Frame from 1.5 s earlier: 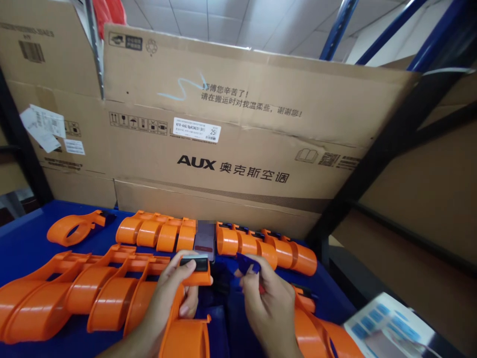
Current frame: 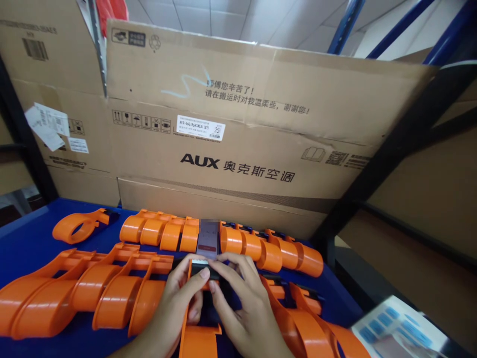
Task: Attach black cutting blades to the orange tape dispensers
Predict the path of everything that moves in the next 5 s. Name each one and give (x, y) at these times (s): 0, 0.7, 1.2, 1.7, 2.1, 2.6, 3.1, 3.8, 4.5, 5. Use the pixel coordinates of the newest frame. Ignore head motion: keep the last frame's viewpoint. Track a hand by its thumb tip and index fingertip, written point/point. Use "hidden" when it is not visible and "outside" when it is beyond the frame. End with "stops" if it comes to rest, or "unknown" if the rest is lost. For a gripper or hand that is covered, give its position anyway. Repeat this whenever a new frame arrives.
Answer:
orange tape dispenser: (198, 324) (193, 320) (197, 320) (203, 330) (204, 329) (193, 317) (192, 316) (202, 327) (214, 318) (93, 213)
black blade plate: (207, 271) (224, 279) hidden hidden hidden hidden hidden hidden hidden hidden
silver serrated blade: (201, 262) (197, 255) (202, 257) (215, 271) (217, 271) (242, 258) (219, 270) hidden hidden hidden
left hand: (207, 264)/(208, 265) (201, 260)/(206, 268) (205, 261)/(207, 264) (218, 277)/(214, 273) (215, 276)/(213, 273) (198, 259)/(198, 259) (198, 257)/(198, 258) (212, 273)/(211, 264) (189, 348)/(221, 317) (91, 219)/(107, 201)
right hand: (218, 282)/(208, 260) (220, 278)/(214, 270) (224, 271)/(217, 266) (218, 272)/(217, 276) (221, 271)/(220, 271) (243, 258)/(242, 261) (222, 269)/(217, 271) (221, 271)/(221, 286) (246, 255)/(239, 272) (254, 257)/(235, 265)

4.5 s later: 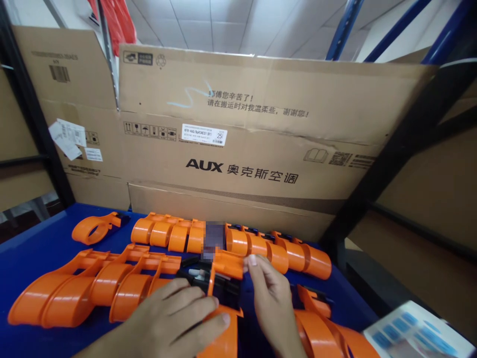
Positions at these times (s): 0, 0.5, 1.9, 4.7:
orange tape dispenser: (220, 313) (112, 216) (119, 231) (119, 231)
orange tape dispenser: (95, 229) hidden hidden (220, 299)
left hand: (197, 344)/(226, 312) (106, 222)/(119, 205) unknown
right hand: (250, 255)/(244, 272) (257, 257)/(240, 266) (249, 265)/(234, 273) (231, 285)/(228, 290)

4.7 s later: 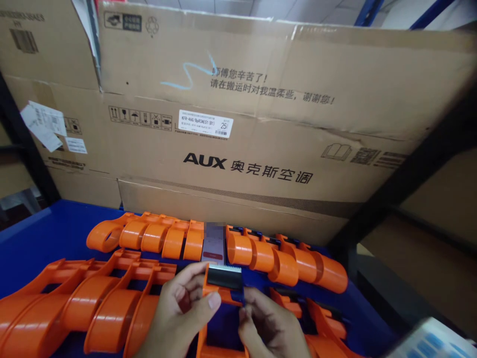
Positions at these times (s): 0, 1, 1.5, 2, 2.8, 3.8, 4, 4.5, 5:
orange tape dispenser: (221, 333) (188, 345) (213, 350) (214, 350) outside outside outside outside outside
blue plastic clip: (235, 295) (233, 294) (232, 298) (227, 299) (230, 310) (226, 303) (224, 306) (232, 320) (256, 287)
black blade plate: (224, 278) (211, 278) (218, 282) (216, 283) (213, 292) (211, 289) (211, 290) (215, 298) (212, 300)
silver serrated blade: (225, 267) (214, 268) (218, 271) (216, 274) (214, 281) (211, 279) (212, 280) (215, 287) (211, 287)
left hand: (218, 290)/(218, 265) (201, 279)/(207, 265) (214, 280)/(214, 268) (220, 286)/(219, 277) (223, 300)/(218, 285) (220, 290)/(217, 289) (216, 289)/(215, 295) (216, 292)/(218, 299) (212, 294)/(212, 302)
right hand: (233, 310)/(230, 315) (267, 302)/(264, 313) (242, 306)/(238, 277) (231, 300)/(228, 269) (233, 311)/(227, 286) (240, 310)/(227, 276) (236, 315)/(225, 286) (243, 320)/(230, 298) (256, 282)/(250, 280)

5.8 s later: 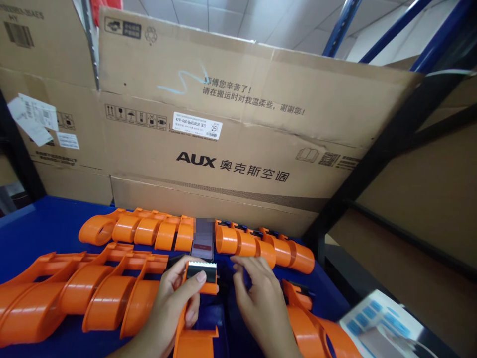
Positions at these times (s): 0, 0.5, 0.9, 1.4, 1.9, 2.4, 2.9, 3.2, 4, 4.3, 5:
orange tape dispenser: (194, 326) (197, 326) (188, 318) (187, 320) (188, 317) (186, 318) (185, 318) (188, 321) (209, 326) (194, 313) (201, 316)
black blade plate: (203, 274) (203, 272) (227, 258) (223, 274) hidden hidden hidden hidden hidden hidden hidden
silver serrated blade: (202, 265) (200, 263) (192, 255) (194, 256) (192, 254) (191, 255) (190, 255) (190, 255) (218, 298) (204, 272) (212, 262)
left hand: (205, 270)/(203, 271) (208, 267)/(208, 270) (190, 254)/(198, 273) (192, 257)/(196, 274) (191, 255)/(197, 273) (190, 256)/(198, 271) (187, 254)/(198, 260) (190, 257)/(199, 270) (215, 306)/(224, 308) (204, 273)/(206, 279) (207, 277)/(208, 259)
right hand: (239, 265)/(229, 258) (219, 284)/(210, 267) (235, 266)/(233, 255) (219, 275)/(214, 269) (225, 269)/(222, 262) (225, 272)/(220, 266) (228, 269)/(223, 267) (220, 270)/(209, 255) (214, 267)/(194, 259) (227, 249)/(218, 244) (214, 262)/(214, 267)

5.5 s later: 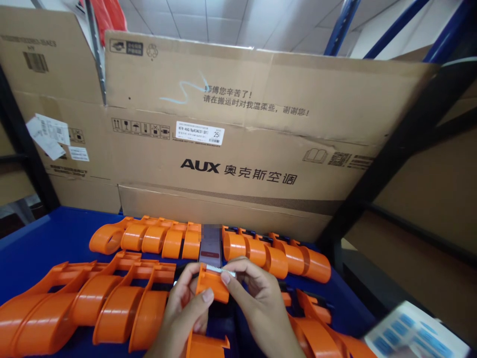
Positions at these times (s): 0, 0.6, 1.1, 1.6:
orange tape dispenser: (206, 330) (198, 326) (185, 328) (187, 328)
left hand: (209, 284)/(211, 269) (201, 277)/(203, 264) (181, 272)/(190, 264) (191, 271)/(195, 265)
right hand: (223, 271)/(222, 275) (230, 267)/(230, 271) (233, 262)/(231, 264) (218, 284)/(213, 293)

